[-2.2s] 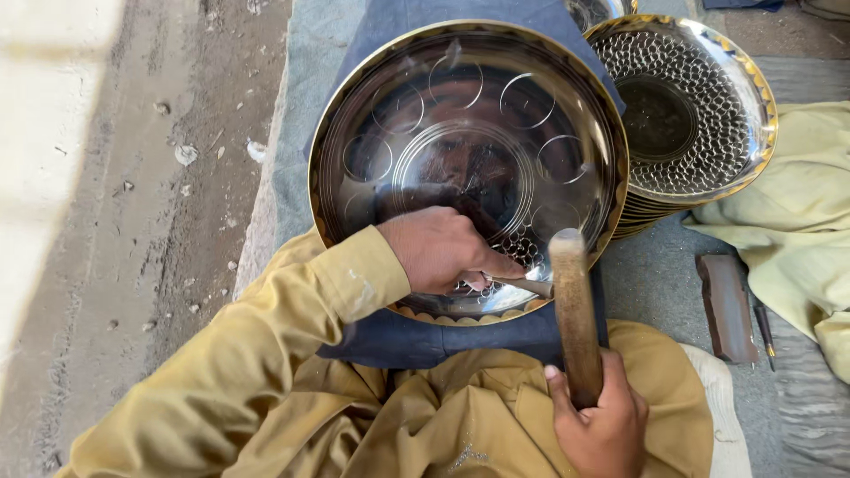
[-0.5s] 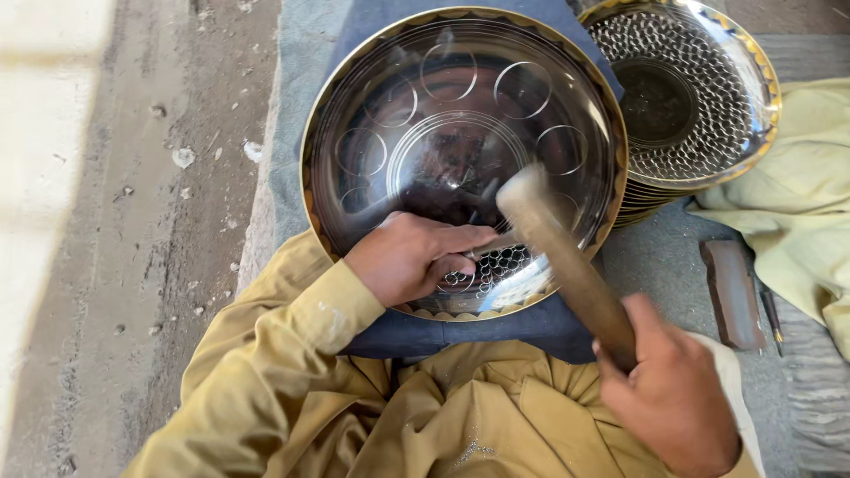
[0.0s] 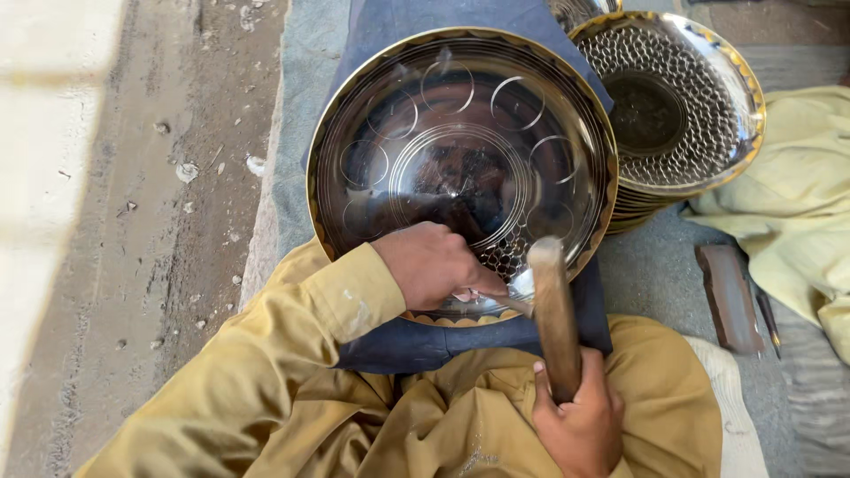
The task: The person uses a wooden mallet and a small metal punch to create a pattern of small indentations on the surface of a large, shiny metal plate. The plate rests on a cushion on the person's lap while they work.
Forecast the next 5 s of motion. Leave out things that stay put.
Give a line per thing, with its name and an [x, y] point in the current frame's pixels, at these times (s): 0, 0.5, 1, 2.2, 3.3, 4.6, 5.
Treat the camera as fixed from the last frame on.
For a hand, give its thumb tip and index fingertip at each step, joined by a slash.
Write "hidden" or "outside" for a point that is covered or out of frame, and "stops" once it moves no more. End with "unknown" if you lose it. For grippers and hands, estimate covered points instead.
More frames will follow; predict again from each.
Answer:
wooden mallet stick: [555, 321] [560, 258] [492, 204] [584, 287] [501, 187] [549, 215] [582, 303]
small metal punch: [509, 301] [462, 242] [396, 253] [481, 264] [414, 239] [441, 241] [496, 275]
left hand: [452, 292]/[465, 289] [457, 268]/[462, 227] [430, 263]/[400, 258] [462, 285]/[483, 248] [434, 265]/[415, 232] [455, 273]/[441, 234] [473, 295]/[498, 261]
right hand: [545, 356]/[574, 360] [607, 302]/[621, 261] [592, 245]/[564, 198] [600, 355]/[622, 318] [591, 252]/[574, 204] [637, 275]/[626, 233] [597, 360]/[628, 338]

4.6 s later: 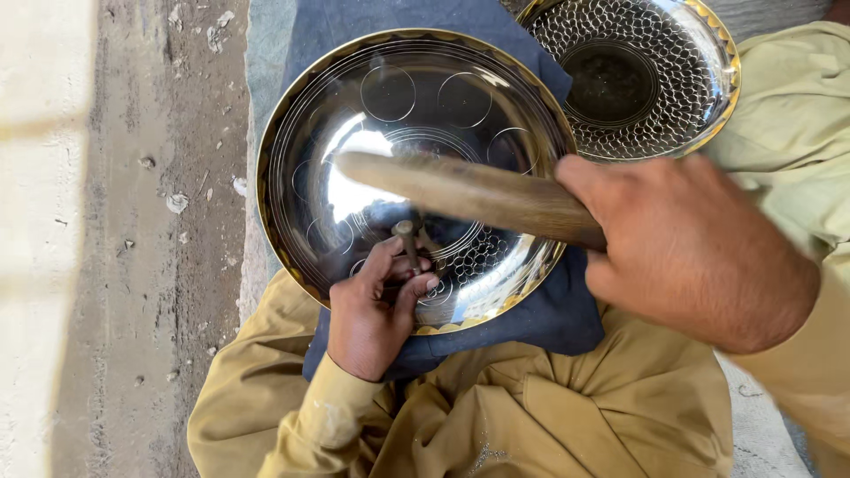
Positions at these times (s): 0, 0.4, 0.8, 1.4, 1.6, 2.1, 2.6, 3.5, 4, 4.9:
wooden mallet stick: [511, 203] [569, 282] [589, 252] [487, 192] [528, 199] [570, 298] [566, 287] [583, 313] [543, 250] [489, 189]
small metal punch: [409, 246] [472, 270] [410, 243] [393, 260] [426, 248] [491, 277] [489, 276] [502, 286] [459, 258] [408, 249]
left hand: [429, 276]/[408, 239] [452, 295]/[472, 256] [429, 273]/[405, 237] [427, 282]/[390, 257] [440, 281]/[424, 235] [460, 302]/[494, 263] [458, 297]/[491, 265] [471, 297]/[513, 276] [450, 283]/[458, 241] [437, 271]/[416, 247]
right hand: [610, 253]/[593, 211] [591, 340]/[621, 312] [571, 325]/[601, 305] [587, 223]/[556, 185] [618, 250]/[598, 210] [556, 347]/[583, 332] [576, 338]/[600, 322] [572, 370]/[597, 352] [589, 296]/[600, 255] [580, 206]/[539, 156]

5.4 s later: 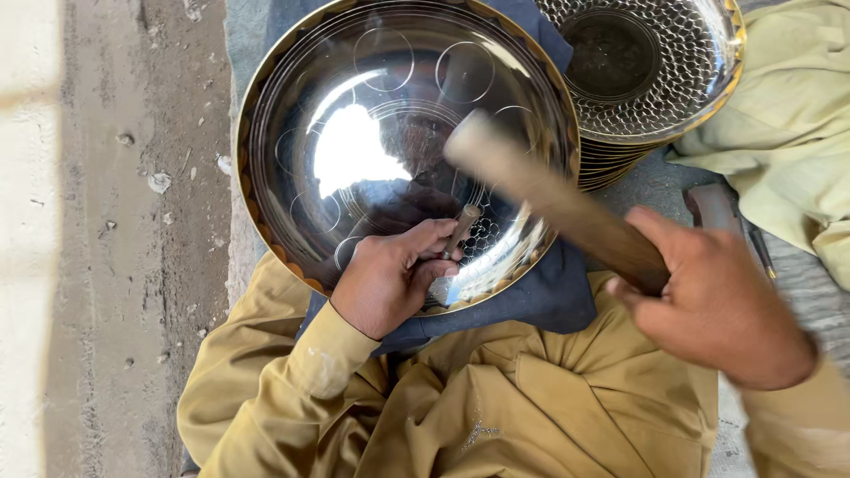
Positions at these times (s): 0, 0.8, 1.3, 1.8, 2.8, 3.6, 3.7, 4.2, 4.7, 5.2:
wooden mallet stick: [571, 212] [625, 271] [563, 221] [483, 143] [594, 263] [547, 212] [509, 179] [560, 170] [566, 185] [615, 260]
small metal punch: [460, 232] [496, 258] [449, 228] [388, 243] [497, 251] [424, 229] [398, 231] [370, 252] [400, 237] [481, 236]
left hand: [450, 263]/[454, 219] [452, 267]/[499, 242] [441, 254]/[447, 216] [427, 255]/[397, 251] [458, 269]/[508, 240] [435, 249]/[432, 216] [425, 250]/[403, 231] [416, 248]/[388, 244] [436, 242]/[421, 235] [434, 254]/[484, 219]
right hand: [619, 293]/[622, 243] [589, 336]/[614, 318] [620, 275]/[612, 219] [572, 180]/[546, 118] [597, 321]/[630, 287] [625, 265]/[606, 197] [601, 234]/[585, 174] [514, 189]/[508, 142] [589, 197]/[570, 158] [596, 321]/[614, 281]

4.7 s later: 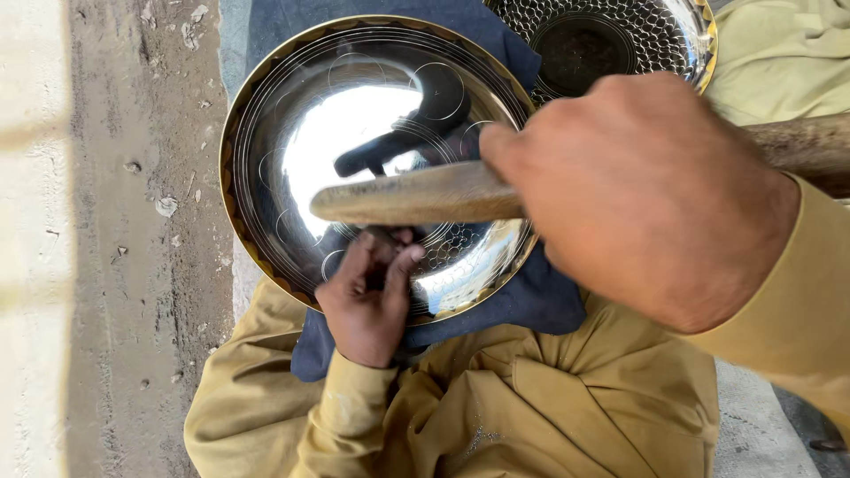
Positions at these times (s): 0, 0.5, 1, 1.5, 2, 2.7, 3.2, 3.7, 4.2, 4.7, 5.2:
wooden mallet stick: [531, 183] [596, 251] [509, 203] [512, 173] [457, 140] [586, 124] [596, 193] [607, 251] [592, 230] [534, 199] [579, 251]
small metal punch: [382, 247] [462, 239] [391, 240] [363, 262] [337, 283] [319, 307] [468, 208] [504, 226] [487, 216] [426, 225] [485, 227]
large shiny gold-rimmed metal plate: [381, 170] [381, 170] [381, 170] [381, 170] [381, 170] [411, 189] [380, 175] stops
left hand: [417, 248]/[403, 243] [419, 260]/[463, 222] [410, 252]/[397, 232] [392, 269]/[360, 266] [397, 270]/[346, 259] [356, 339]/[329, 296] [458, 245]/[472, 184] [461, 242]/[505, 209] [457, 244]/[486, 203] [436, 242]/[424, 198] [460, 254]/[488, 214]
right hand: [554, 193]/[532, 157] [584, 314]/[597, 272] [573, 230]/[557, 184] [376, 258]/[390, 223] [387, 229]/[402, 197] [550, 217]/[575, 193] [583, 269]/[624, 227] [590, 304]/[629, 271] [607, 294]/[636, 267] [619, 235]/[600, 176] [613, 313]/[629, 252]

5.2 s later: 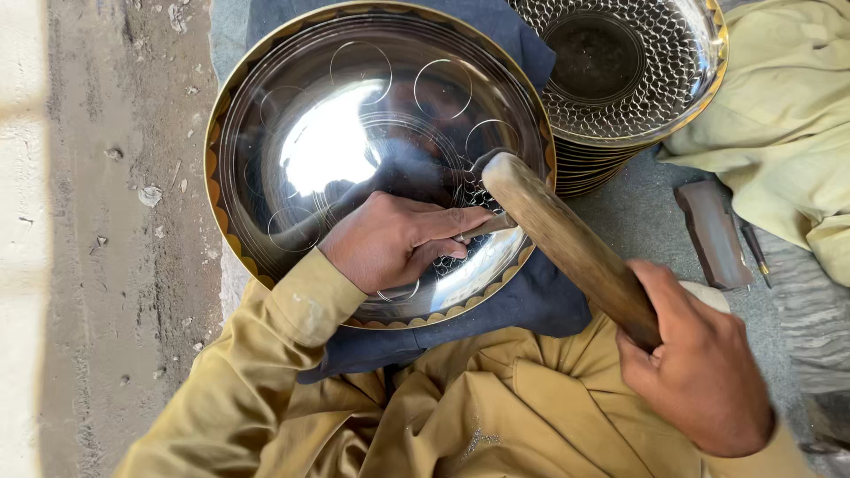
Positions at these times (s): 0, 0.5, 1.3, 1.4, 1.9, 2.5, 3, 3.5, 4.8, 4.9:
wooden mallet stick: [580, 256] [567, 292] [569, 138] [552, 207] [588, 237] [560, 245] [471, 182] [506, 155] [543, 223] [494, 182]
small metal punch: [489, 227] [511, 281] [428, 214] [427, 216] [502, 239] [467, 225] [383, 231] [453, 223] [439, 232] [410, 229]
left hand: [463, 253]/[493, 214] [466, 275]/[516, 276] [441, 239]/[432, 191] [440, 239]/[429, 195] [461, 258]/[509, 228] [440, 249]/[465, 208] [421, 242]/[400, 230] [450, 251]/[457, 200] [437, 252]/[438, 211] [427, 251]/[421, 222]
right hand: [612, 319]/[630, 259] [535, 330]/[575, 317] [600, 231]/[611, 145] [625, 241]/[600, 154] [589, 308]/[621, 272] [611, 312]/[617, 265] [561, 189]/[539, 165] [606, 248]/[614, 164] [644, 276]/[610, 213] [600, 231]/[576, 164]

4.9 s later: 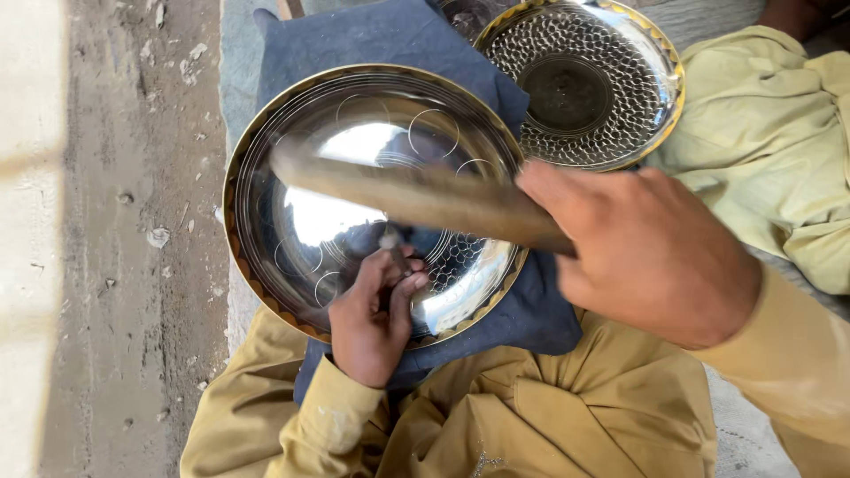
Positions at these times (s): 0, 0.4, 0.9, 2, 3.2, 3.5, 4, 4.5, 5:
wooden mallet stick: [465, 207] [476, 236] [544, 251] [525, 219] [536, 313] [536, 311] [456, 196] [525, 199] [536, 293]
small metal punch: [397, 256] [408, 259] [421, 262] [390, 271] [471, 288] [477, 293] [392, 271] [421, 264] [472, 283]
left hand: [415, 275]/[407, 249] [406, 289]/[380, 282] [428, 281]/[427, 239] [411, 282]/[391, 263] [439, 304]/[477, 277] [445, 306]/[485, 280] [418, 295]/[407, 261] [433, 296]/[425, 246] [449, 308]/[482, 274]
right hand: [563, 244]/[534, 187] [493, 240]/[476, 208] [632, 292]/[584, 231] [534, 233]/[505, 209] [557, 369]/[571, 335] [547, 353]/[565, 328] [547, 256]/[520, 193] [590, 274]/[580, 201] [568, 353]/[575, 309]

